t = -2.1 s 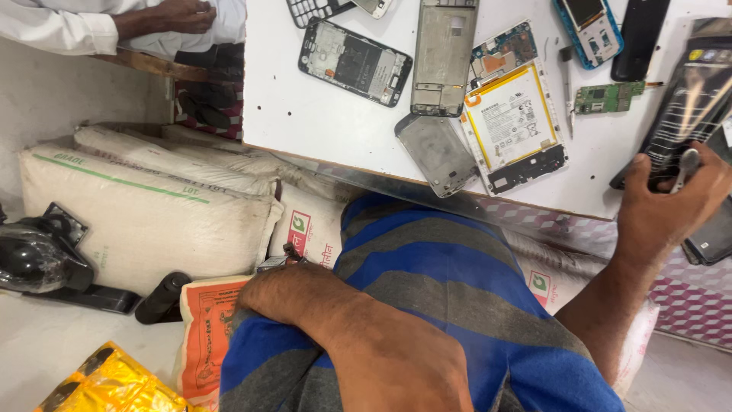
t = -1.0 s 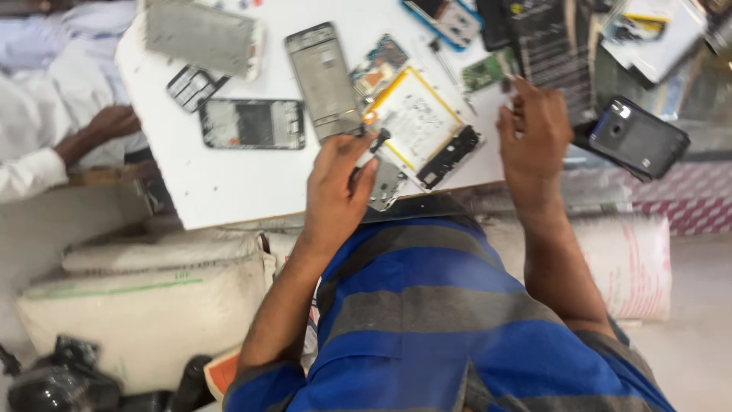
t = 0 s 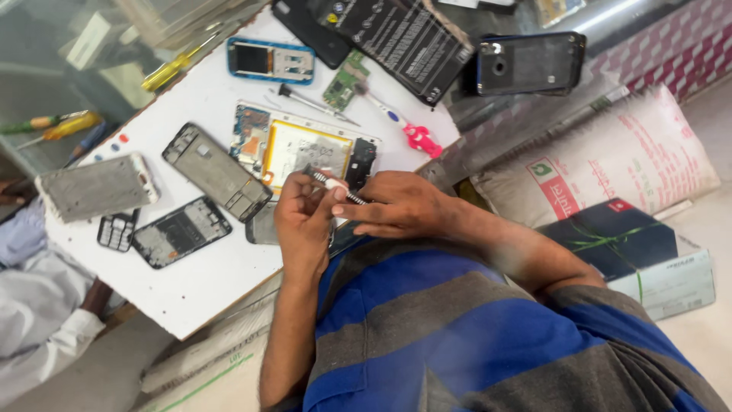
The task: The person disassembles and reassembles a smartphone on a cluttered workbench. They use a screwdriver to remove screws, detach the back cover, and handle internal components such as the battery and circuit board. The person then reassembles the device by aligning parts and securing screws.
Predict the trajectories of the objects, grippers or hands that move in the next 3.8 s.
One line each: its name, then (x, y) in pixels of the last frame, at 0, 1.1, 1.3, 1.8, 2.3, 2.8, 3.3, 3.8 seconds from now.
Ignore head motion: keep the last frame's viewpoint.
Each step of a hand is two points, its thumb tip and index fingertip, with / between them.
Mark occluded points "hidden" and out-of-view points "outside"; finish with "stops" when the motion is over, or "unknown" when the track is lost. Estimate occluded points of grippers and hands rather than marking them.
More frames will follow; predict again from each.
black printed plastic package: (400, 40) (400, 40) (400, 40) (400, 40) (400, 40) (400, 40) (400, 40) (380, 22)
black and silver precision screwdriver: (337, 189) (548, 114) (543, 101) (568, 88) (543, 101) (572, 84) (571, 76) (446, 56)
dark blue phone back cover: (528, 64) (509, 79) (503, 83) (525, 72) (507, 83) (538, 58) (537, 46) (544, 56)
left hand: (338, 192)/(325, 185) (370, 194)/(359, 149) (368, 190)/(354, 151) (365, 187)/(356, 150) (363, 185)/(355, 149) (366, 185)/(357, 149) stops
right hand: (361, 232)/(339, 212) (505, 114)/(548, 68) (503, 110)/(535, 65) (512, 113)/(552, 66) (492, 121)/(533, 68) (523, 95)/(570, 52) (505, 95)/(570, 27) (400, 95)/(428, 10)

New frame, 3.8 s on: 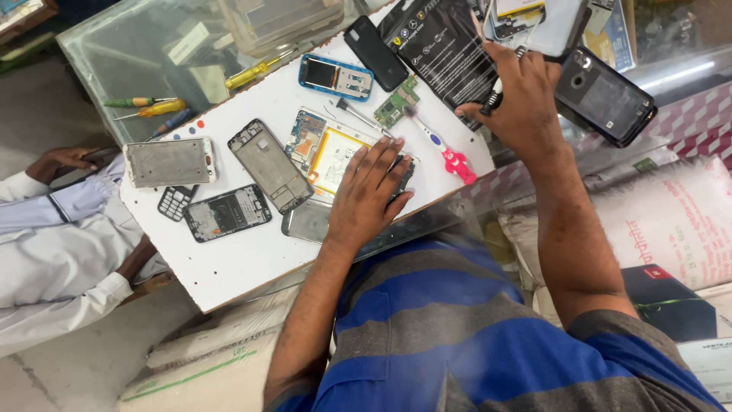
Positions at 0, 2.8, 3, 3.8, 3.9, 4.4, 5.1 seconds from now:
black printed plastic package: (444, 51) (668, 2) (634, 27) hidden hidden hidden hidden
black and silver precision screwdriver: (500, 86) hidden outside outside outside outside outside
left hand: (412, 194)/(407, 157) (620, 46)/(650, 1) (543, 97)/(557, 60) (337, 202)/(325, 192) (334, 203)/(321, 193) (330, 194)/(319, 184) (323, 199)/(311, 190)

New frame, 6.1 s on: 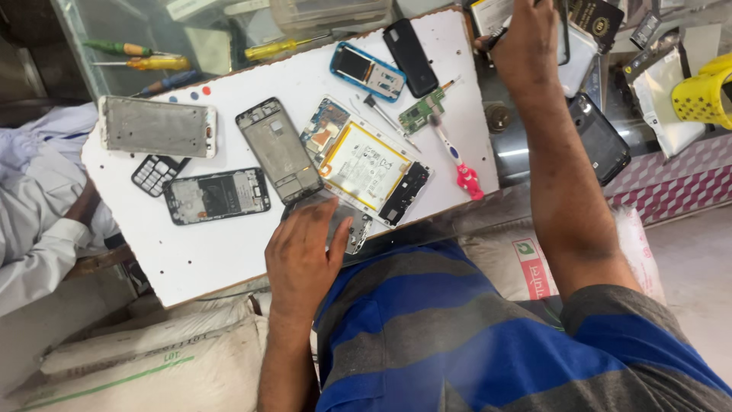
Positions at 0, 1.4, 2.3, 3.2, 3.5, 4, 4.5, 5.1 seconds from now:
black and silver precision screwdriver: (495, 39) (555, 166) (548, 176) (550, 140) (550, 135) (550, 134) (551, 130) (544, 128)
small white battery with yellow edges: (491, 16) (543, 152) (536, 157) (546, 160) stops
thin black phone frame: (562, 34) (569, 60) stops
left hand: (348, 219)/(333, 201) (378, 222)/(365, 207) (376, 219)/(369, 204) (383, 222)/(374, 205) (378, 222)/(370, 207) (384, 220)/(375, 205) stops
right hand: (480, 41)/outside (522, 175)/(562, 117) (510, 175)/(551, 147) (506, 134)/(538, 115) (508, 126)/(531, 111) (514, 124)/(533, 113) (515, 119)/(539, 103) (507, 126)/(529, 101)

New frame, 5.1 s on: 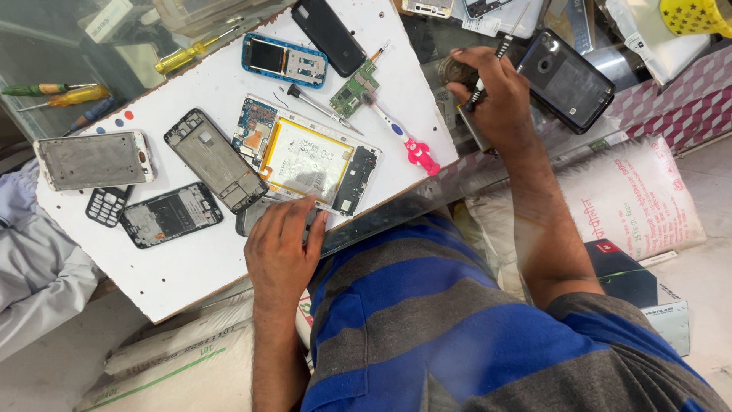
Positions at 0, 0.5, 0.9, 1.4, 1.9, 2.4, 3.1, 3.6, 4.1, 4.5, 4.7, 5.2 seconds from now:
black and silver precision screwdriver: (483, 80) (511, 98) (446, 132) (426, 132) (422, 157) (428, 187) (476, 164) (470, 145) (462, 135) (441, 133) stops
green circuit board with small screen and white keypad: (356, 90) (356, 90) (356, 90) (356, 90) (356, 90) (356, 90) (352, 84) (343, 75) (357, 132) (367, 163) (371, 168) (383, 170)
left hand: (324, 214)/(311, 199) (311, 213)/(298, 199) (278, 205)/(242, 182) (285, 214)/(263, 198) (257, 215)/(242, 208) (345, 118)/(332, 99) (350, 110)/(329, 89) (332, 106)/(324, 92) (330, 145)/(328, 141) (343, 177)/(349, 167) (351, 186)/(357, 178) (361, 198)/(362, 190)
right hand: (444, 85)/(459, 53) (477, 76)/(486, 65) (411, 132)/(417, 106) (396, 140)/(398, 108) (392, 143)/(395, 136) (398, 175)/(397, 171) (452, 151)/(451, 146) (444, 128)/(442, 125) (413, 148)/(430, 104) (410, 153)/(400, 111) (406, 160)/(390, 127) (404, 156)/(396, 118)

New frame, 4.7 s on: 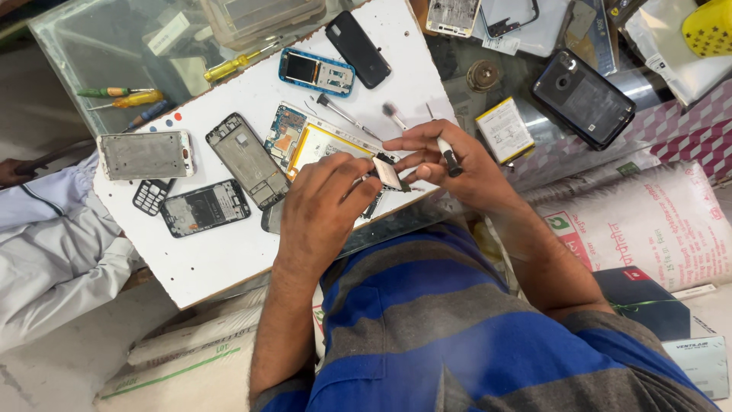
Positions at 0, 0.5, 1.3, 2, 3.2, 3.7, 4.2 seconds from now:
black and silver precision screwdriver: (446, 150) (451, 147) (444, 151) (431, 158) (519, 71) (503, 9) outside
green circuit board with small screen and white keypad: (387, 175) (397, 177) (394, 188) (389, 185) (479, 72) (473, 30) (492, 12)
left hand: (367, 190)/(373, 183) (376, 202)/(376, 194) (374, 213)/(372, 209) (388, 194)/(378, 175) (345, 196)/(338, 183) (242, 225)/(234, 221) (187, 254)/(167, 254)
right hand: (420, 169)/(407, 138) (419, 166)/(414, 131) (412, 185)/(408, 147) (399, 184)/(397, 146) (483, 51)/(498, 47) (497, 6)/(502, 12) outside

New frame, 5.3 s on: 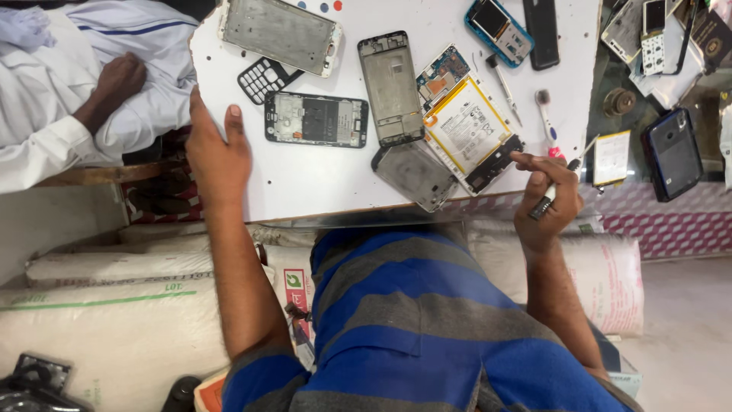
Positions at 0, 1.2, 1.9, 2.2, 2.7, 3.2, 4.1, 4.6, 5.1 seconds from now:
black and silver precision screwdriver: (552, 192) (539, 182) (537, 188) (533, 190) (532, 194) (530, 196) (527, 199) (547, 215) (505, 222)
bunch of green, yellow and blue screwdrivers: outside outside outside outside outside outside outside (425, 141) (474, 163)
left hand: (233, 102)/(193, 86) (240, 41)/(199, 4) outside outside outside outside outside (432, 147)/(436, 129) (481, 168)/(476, 156)
right hand: (536, 171)/(538, 162) (537, 159)/(537, 152) (535, 166)/(535, 158) (531, 169)/(531, 160) (529, 171)/(529, 163) (527, 173)/(529, 165) (525, 176)/(525, 168) (540, 184)/(551, 178) (473, 209)/(489, 185)

